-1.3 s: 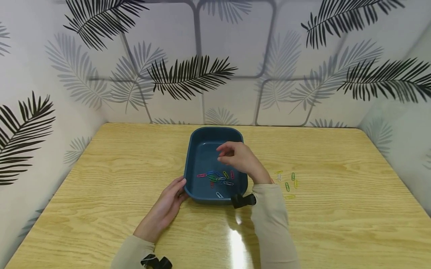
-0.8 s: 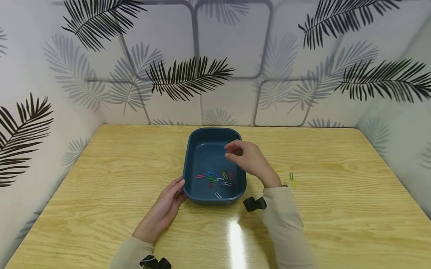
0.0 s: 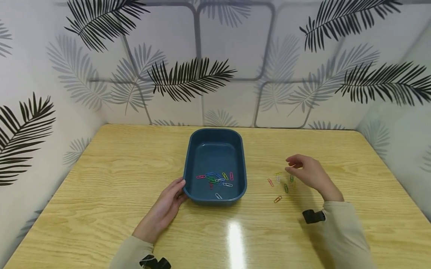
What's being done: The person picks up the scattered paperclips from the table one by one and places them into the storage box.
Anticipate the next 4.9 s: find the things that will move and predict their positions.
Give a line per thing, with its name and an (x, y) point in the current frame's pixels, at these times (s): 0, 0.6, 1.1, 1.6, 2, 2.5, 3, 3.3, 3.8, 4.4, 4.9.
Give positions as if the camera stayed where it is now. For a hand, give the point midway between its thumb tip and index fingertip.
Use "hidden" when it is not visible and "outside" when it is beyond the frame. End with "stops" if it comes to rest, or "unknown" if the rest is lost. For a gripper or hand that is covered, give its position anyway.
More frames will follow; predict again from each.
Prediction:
yellow paperclip: hidden hidden hidden (294, 182) (292, 175) (258, 157) (228, 150) (217, 155) (213, 159) (210, 162) (208, 179)
right hand: (281, 163) (288, 177) (287, 180) (289, 179) (287, 172) (257, 155) (229, 148) (219, 151) (214, 155) (211, 158) (213, 159)

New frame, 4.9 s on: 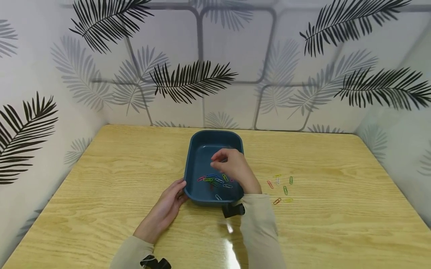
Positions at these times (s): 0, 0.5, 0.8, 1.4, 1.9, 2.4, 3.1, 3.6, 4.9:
yellow paperclip: (288, 200) (288, 200) (288, 200) (288, 200) (288, 200) (288, 199) (287, 197) (278, 186) (261, 175)
right hand: (213, 161) (214, 161) (227, 169) (267, 178) (282, 194) (282, 196) (282, 193) (273, 181) (257, 170)

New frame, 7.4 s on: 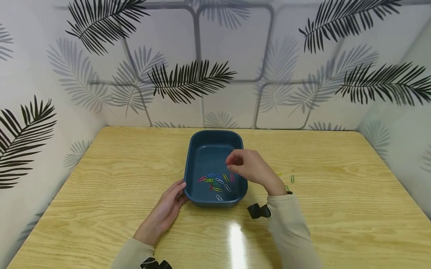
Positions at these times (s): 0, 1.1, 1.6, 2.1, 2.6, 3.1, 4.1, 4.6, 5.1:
green paperclip: (292, 179) (292, 179) (292, 179) (293, 176) (288, 170) (283, 162) (254, 151) (231, 158) (225, 178)
right hand: (229, 164) (285, 169) (286, 175) (288, 173) (282, 166) (278, 160) (251, 147) (230, 156) (229, 159)

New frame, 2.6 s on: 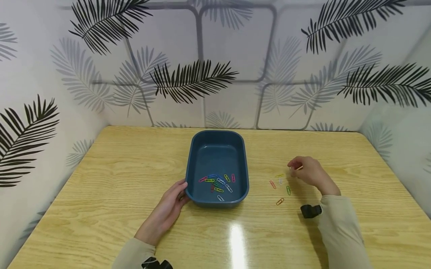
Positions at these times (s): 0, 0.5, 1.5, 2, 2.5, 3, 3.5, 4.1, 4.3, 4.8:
green paperclip: (290, 170) (285, 163) (255, 152) (233, 158) (226, 179) hidden hidden hidden hidden hidden
right hand: (284, 167) (279, 160) (253, 148) (232, 156) (231, 159) (233, 159) (256, 157) (281, 175) (284, 180) (283, 185)

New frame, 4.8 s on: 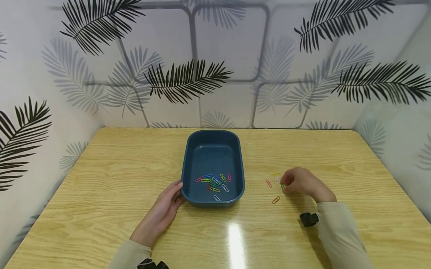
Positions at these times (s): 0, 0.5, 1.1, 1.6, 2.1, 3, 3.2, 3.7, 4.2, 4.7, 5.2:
green paperclip: (283, 188) (283, 184) (277, 178) (259, 166) (239, 157) (224, 157) (223, 158) (219, 182) stops
right hand: (279, 184) (281, 182) (276, 177) (256, 162) (238, 155) (224, 155) (223, 155) (223, 156) (224, 157) (237, 158) (261, 170)

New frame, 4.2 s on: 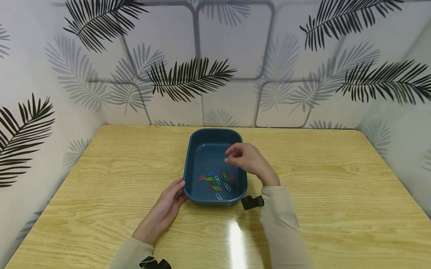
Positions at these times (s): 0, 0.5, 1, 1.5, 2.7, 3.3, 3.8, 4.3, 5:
orange paperclip: (278, 200) (278, 200) (278, 200) (278, 200) (278, 194) (263, 169) (245, 152) (234, 144) (226, 149)
right hand: (227, 156) (240, 157) (263, 169) (273, 193) (274, 188) (261, 167) (245, 152) (234, 143) (226, 149)

